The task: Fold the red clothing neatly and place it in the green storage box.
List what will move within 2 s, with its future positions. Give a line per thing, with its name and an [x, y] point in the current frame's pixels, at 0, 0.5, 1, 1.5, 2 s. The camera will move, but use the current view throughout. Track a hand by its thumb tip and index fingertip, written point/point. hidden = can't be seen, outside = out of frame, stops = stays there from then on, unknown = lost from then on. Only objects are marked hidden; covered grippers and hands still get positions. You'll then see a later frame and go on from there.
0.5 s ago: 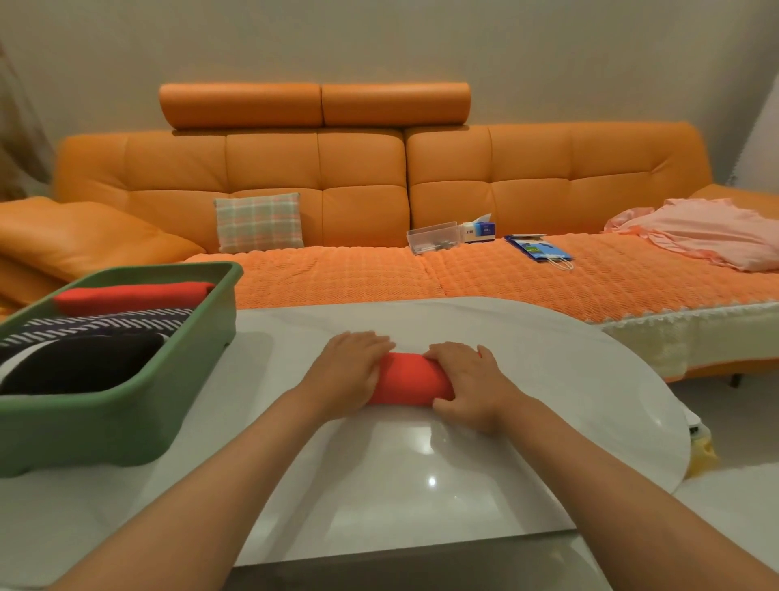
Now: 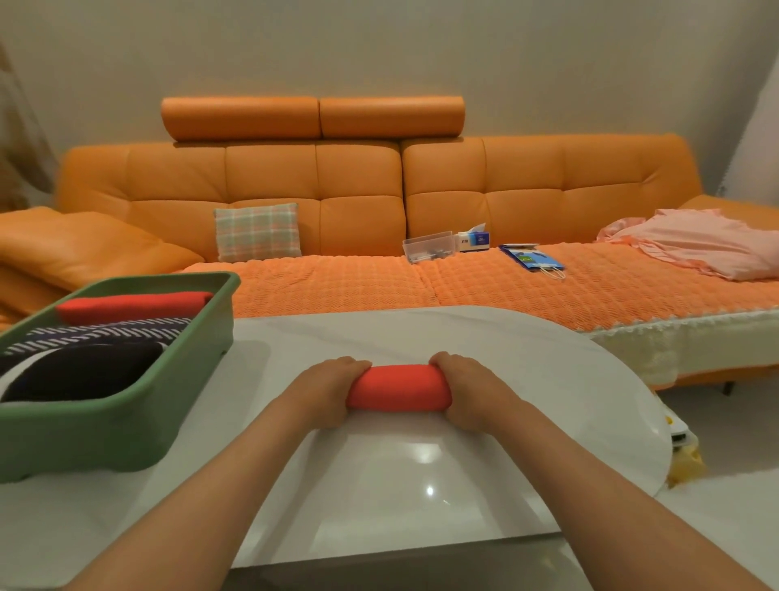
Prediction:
rolled red garment: [399, 388] [257, 288] [150, 270] [141, 293] [148, 292]
left hand: [349, 401]/[372, 370] [206, 296]/[228, 258] [104, 281]/[115, 259] [69, 301]/[114, 281] [134, 294]/[123, 279]
right hand: [444, 402]/[429, 367] [306, 312]/[296, 264] [199, 275]/[179, 242] [183, 293]/[180, 273] [153, 296]/[183, 280]

